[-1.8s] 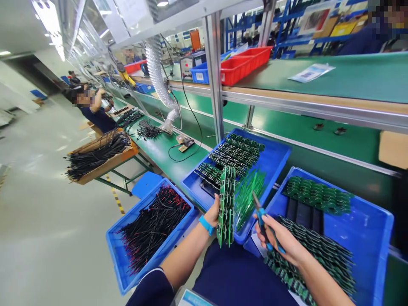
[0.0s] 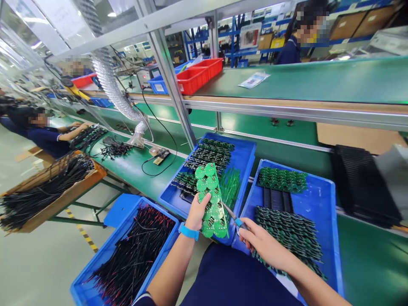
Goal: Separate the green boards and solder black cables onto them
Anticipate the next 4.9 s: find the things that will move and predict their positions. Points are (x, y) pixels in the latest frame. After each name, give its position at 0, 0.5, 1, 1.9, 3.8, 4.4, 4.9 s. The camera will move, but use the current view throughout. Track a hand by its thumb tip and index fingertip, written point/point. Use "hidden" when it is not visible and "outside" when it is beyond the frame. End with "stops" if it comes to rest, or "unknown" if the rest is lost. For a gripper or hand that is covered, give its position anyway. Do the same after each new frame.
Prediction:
blue-handled pliers: (240, 224) (238, 220) (232, 227) (249, 236) hidden hidden hidden
stack of green circuit panels: (211, 201) (210, 200) (210, 206) (208, 197) (280, 201) (280, 201) hidden
left hand: (210, 194)/(208, 191) (210, 193)/(207, 189) (206, 194)/(219, 203) (212, 198)/(204, 188) (279, 186)/(281, 179) (282, 185)/(281, 180) (294, 184)/(291, 180)
right hand: (241, 229)/(238, 232) (241, 228)/(237, 227) (232, 234)/(230, 235) (251, 233)/(246, 240) unknown

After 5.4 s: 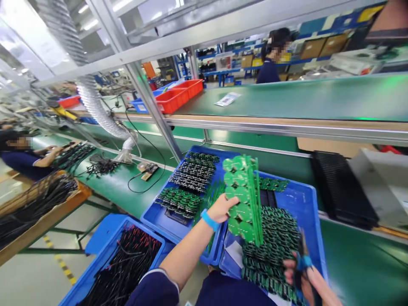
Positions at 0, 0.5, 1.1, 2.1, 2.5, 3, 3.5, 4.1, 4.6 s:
blue-handled pliers: (303, 263) (243, 231) (224, 231) (222, 216) (225, 236) (220, 234) (217, 237) (216, 233) (219, 232)
stack of green circuit panels: (244, 199) (212, 213) (195, 214) (199, 223) (196, 224) (196, 222) (200, 228) (191, 219) (198, 222)
left hand: (243, 198)/(246, 199) (209, 220)/(211, 213) (186, 218)/(197, 216) (196, 227)/(200, 220) (192, 226)/(197, 222) (194, 224)/(197, 221) (191, 223)/(202, 226) (179, 216)/(193, 213) (180, 214)/(196, 212)
right hand: (302, 259)/(286, 248) (243, 242)/(239, 227) (219, 220)/(218, 227) (220, 223)/(218, 222) (220, 225)/(221, 233) (219, 241)/(217, 237) (217, 241)/(214, 245) (216, 241)/(215, 238) (217, 238)/(216, 239)

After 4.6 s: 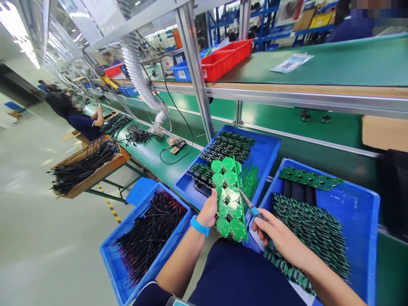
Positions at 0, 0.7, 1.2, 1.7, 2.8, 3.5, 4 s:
blue-handled pliers: (256, 213) (254, 216) (250, 212) (258, 220) (258, 215) (255, 220) (245, 224)
stack of green circuit panels: (229, 199) (233, 202) (232, 199) (227, 193) (219, 188) (224, 193) (226, 196)
left hand: (214, 188)/(228, 189) (226, 192)/(238, 198) (222, 188)/(242, 202) (215, 183)/(223, 180) (208, 182)/(217, 178) (213, 184)/(223, 181) (218, 183)/(233, 185)
right hand: (256, 218)/(250, 219) (255, 216)/(247, 218) (251, 212)/(242, 216) (260, 224)/(257, 233) (257, 221)/(255, 224) (256, 227)/(250, 220) (247, 226)/(242, 232)

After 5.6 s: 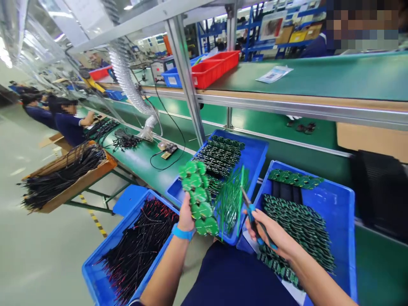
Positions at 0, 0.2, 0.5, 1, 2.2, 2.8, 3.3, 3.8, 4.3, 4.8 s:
blue-handled pliers: (252, 214) (254, 228) (292, 254) outside outside (322, 227) (294, 219) (282, 216) (258, 211) (250, 195)
stack of green circuit panels: (199, 198) (182, 195) (253, 177) (294, 192) hidden hidden hidden hidden hidden hidden
thin stack of green circuit panels: (295, 178) (295, 178) (295, 178) (295, 178) (307, 175) (288, 201) (263, 197) (254, 199) (237, 201) (226, 198)
left hand: (191, 192)/(200, 190) (180, 194)/(180, 191) (253, 188)/(247, 180) (297, 197)/(297, 190) (310, 176)/(307, 172) (275, 188)/(271, 182) (250, 189)/(246, 181) (240, 191)/(237, 182) (229, 190)/(236, 189) (215, 191)/(214, 186)
right hand: (253, 213)/(245, 215) (251, 218)/(245, 223) (294, 249)/(284, 250) outside outside (325, 234)/(307, 224) (292, 225)/(286, 214) (281, 224)/(273, 216) (258, 214)/(251, 217) (250, 199)/(246, 199)

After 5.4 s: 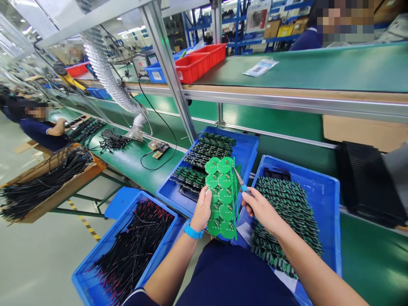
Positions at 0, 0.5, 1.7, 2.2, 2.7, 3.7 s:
blue-handled pliers: (244, 188) (236, 191) (238, 210) (245, 208) (270, 232) hidden
thin stack of green circuit panels: (221, 197) (215, 198) (219, 198) hidden hidden (132, 241)
right hand: (243, 193)/(240, 193) (236, 193)/(230, 194) (237, 211)/(232, 212) (243, 206)/(233, 206) (271, 230)/(263, 229) (231, 246)/(228, 252)

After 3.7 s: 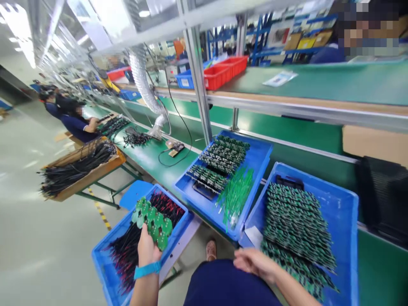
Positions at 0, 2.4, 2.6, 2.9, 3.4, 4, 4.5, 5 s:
thin stack of green circuit panels: (152, 223) (294, 186) (295, 186) (295, 186) (295, 186) (295, 186) hidden hidden
row of racked green circuit panels: (295, 209) (295, 209) (295, 209) (295, 209) (295, 209) (295, 209) (294, 204) (294, 200)
left hand: (148, 225)/(154, 219) (295, 192)/(293, 181) (291, 188)/(290, 182) (290, 192)/(287, 181) (275, 212)/(274, 202) (275, 224)/(273, 208) (277, 210)/(274, 206) unknown

